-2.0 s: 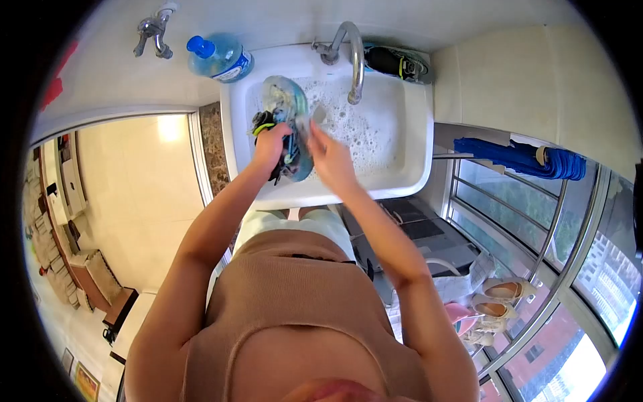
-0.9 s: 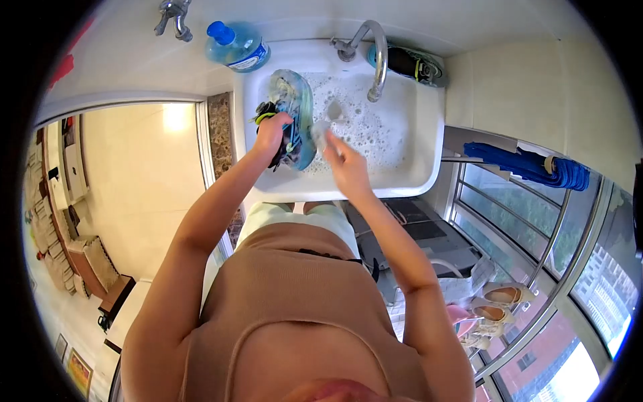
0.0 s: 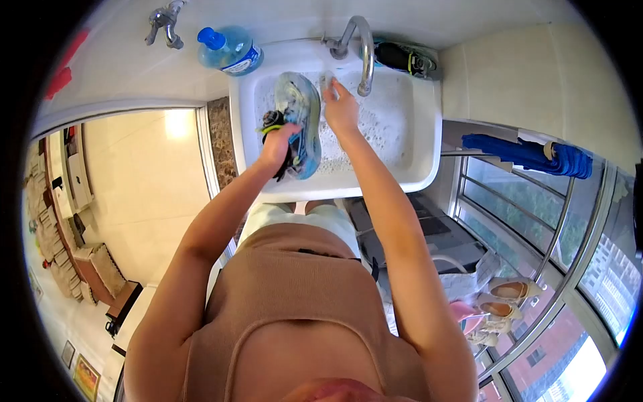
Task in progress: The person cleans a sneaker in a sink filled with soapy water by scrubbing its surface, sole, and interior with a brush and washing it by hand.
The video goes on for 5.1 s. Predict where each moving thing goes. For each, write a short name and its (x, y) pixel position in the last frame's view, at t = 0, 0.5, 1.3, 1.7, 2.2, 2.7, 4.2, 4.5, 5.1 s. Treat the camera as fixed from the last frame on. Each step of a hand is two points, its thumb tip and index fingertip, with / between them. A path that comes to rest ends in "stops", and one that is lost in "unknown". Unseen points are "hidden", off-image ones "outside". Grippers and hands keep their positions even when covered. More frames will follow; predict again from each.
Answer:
blue and gray sneaker: (297, 121) (297, 107) (296, 100) (299, 123) (301, 124) (317, 142) (324, 139) (320, 138) (303, 137)
scrubbing brush: (329, 88) (301, 130) (295, 118) (305, 103) (308, 117) (361, 139) (336, 129) (332, 127) (338, 122)
left hand: (295, 123)/(300, 128) (282, 99)/(306, 103) (281, 98)/(301, 104) (290, 110)/(300, 122) (300, 117)/(304, 131) (308, 158)/(313, 151) (320, 124)/(334, 119) (316, 126)/(329, 120) (323, 136)/(329, 136)
right hand: (327, 94)/(335, 81) (309, 133)/(308, 117) (303, 123)/(303, 105) (308, 119)/(309, 107) (315, 123)/(316, 108) (349, 116)/(355, 121) (344, 138)/(344, 118) (343, 132)/(342, 115) (345, 131)/(343, 114)

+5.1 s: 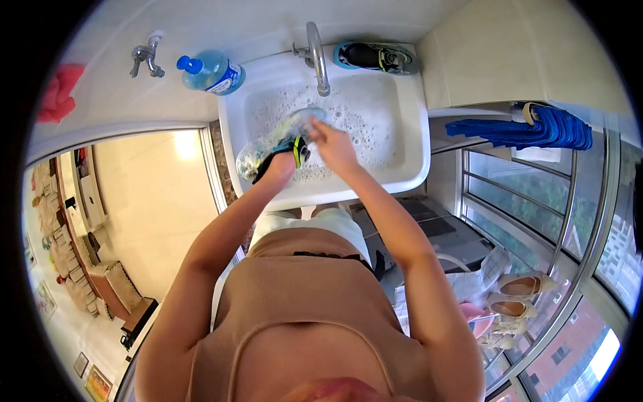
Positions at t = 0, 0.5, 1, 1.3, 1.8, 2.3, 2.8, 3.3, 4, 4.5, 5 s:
blue and gray sneaker: (280, 144) (278, 146) (281, 148) (281, 148) (277, 145) (277, 146) (300, 144) (291, 142) (283, 145) stops
scrubbing brush: (309, 126) (299, 130) (297, 129) (301, 131) (315, 130) (325, 123) (361, 144) (368, 139) (325, 131) stops
left hand: (299, 141)/(305, 140) (298, 149)/(302, 149) (300, 157)/(304, 153) (299, 158)/(301, 151) (299, 155)/(304, 151) (299, 157)/(303, 156) (300, 162)/(306, 160) (294, 158)/(300, 158) (303, 171)/(302, 179) (306, 173)/(305, 172) (306, 166)/(304, 169)
right hand: (318, 133)/(314, 117) (309, 136)/(309, 123) (313, 134)/(315, 121) (313, 140)/(315, 126) (322, 138)/(320, 121) (323, 137)/(324, 119) (347, 133)/(350, 136) (366, 132)/(365, 146) (335, 129)/(339, 145) stops

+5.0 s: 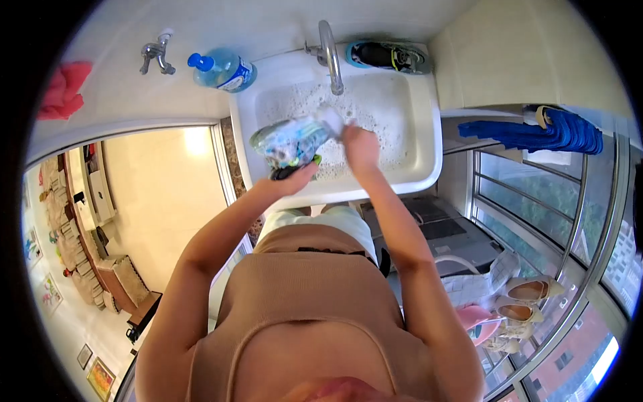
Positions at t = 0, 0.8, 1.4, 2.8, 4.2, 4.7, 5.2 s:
blue and gray sneaker: (292, 144) (298, 138) (305, 133) (315, 151) (313, 145) (289, 157) (261, 138)
scrubbing brush: (336, 125) (316, 139) (316, 115) (366, 176) hidden hidden (311, 147)
left hand: (319, 164)/(316, 168) (313, 166)/(315, 168) (303, 153)/(303, 153) (307, 172)/(311, 164) (319, 160)/(316, 151) (268, 114)/(272, 117) (246, 116)/(271, 114)
right hand: (347, 128)/(350, 143) (331, 132)/(338, 147) (322, 111)/(330, 115) (335, 139)/(338, 149) (330, 130)/(308, 137) (306, 135)/(283, 139) (295, 136)/(314, 129)

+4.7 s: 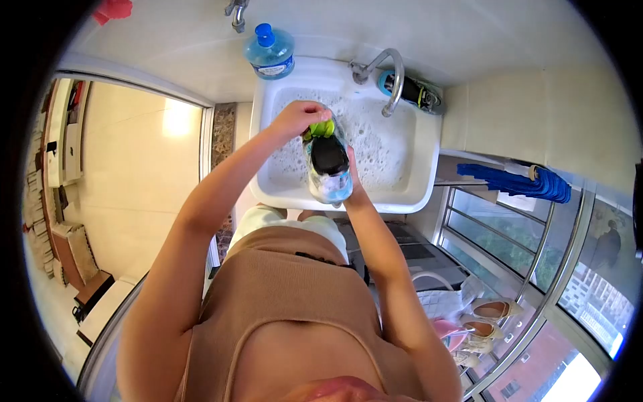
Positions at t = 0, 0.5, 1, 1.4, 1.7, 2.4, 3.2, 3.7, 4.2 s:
blue and gray sneaker: (327, 158) (305, 132) (303, 132) (310, 139) (320, 145) (323, 137) (321, 120) (344, 108) (331, 111)
scrubbing brush: hidden (350, 154) (315, 143) hidden hidden hidden (338, 144) hidden hidden
left hand: (323, 112)/(322, 116) (297, 106)/(324, 113) (289, 102)/(323, 117) (294, 107)/(327, 124) (303, 115)/(333, 134) (313, 106)/(329, 127) (315, 93)/(331, 112) (343, 92)/(346, 94) (338, 96)/(334, 88)
right hand: (346, 142)/(321, 140) (342, 141)/(353, 139) (327, 160)/(330, 150) (329, 142)/(332, 141) (332, 145)/(335, 146) (342, 151)/(343, 150) (343, 162)/(346, 159) (332, 150)/(328, 158) (329, 147)/(328, 148)

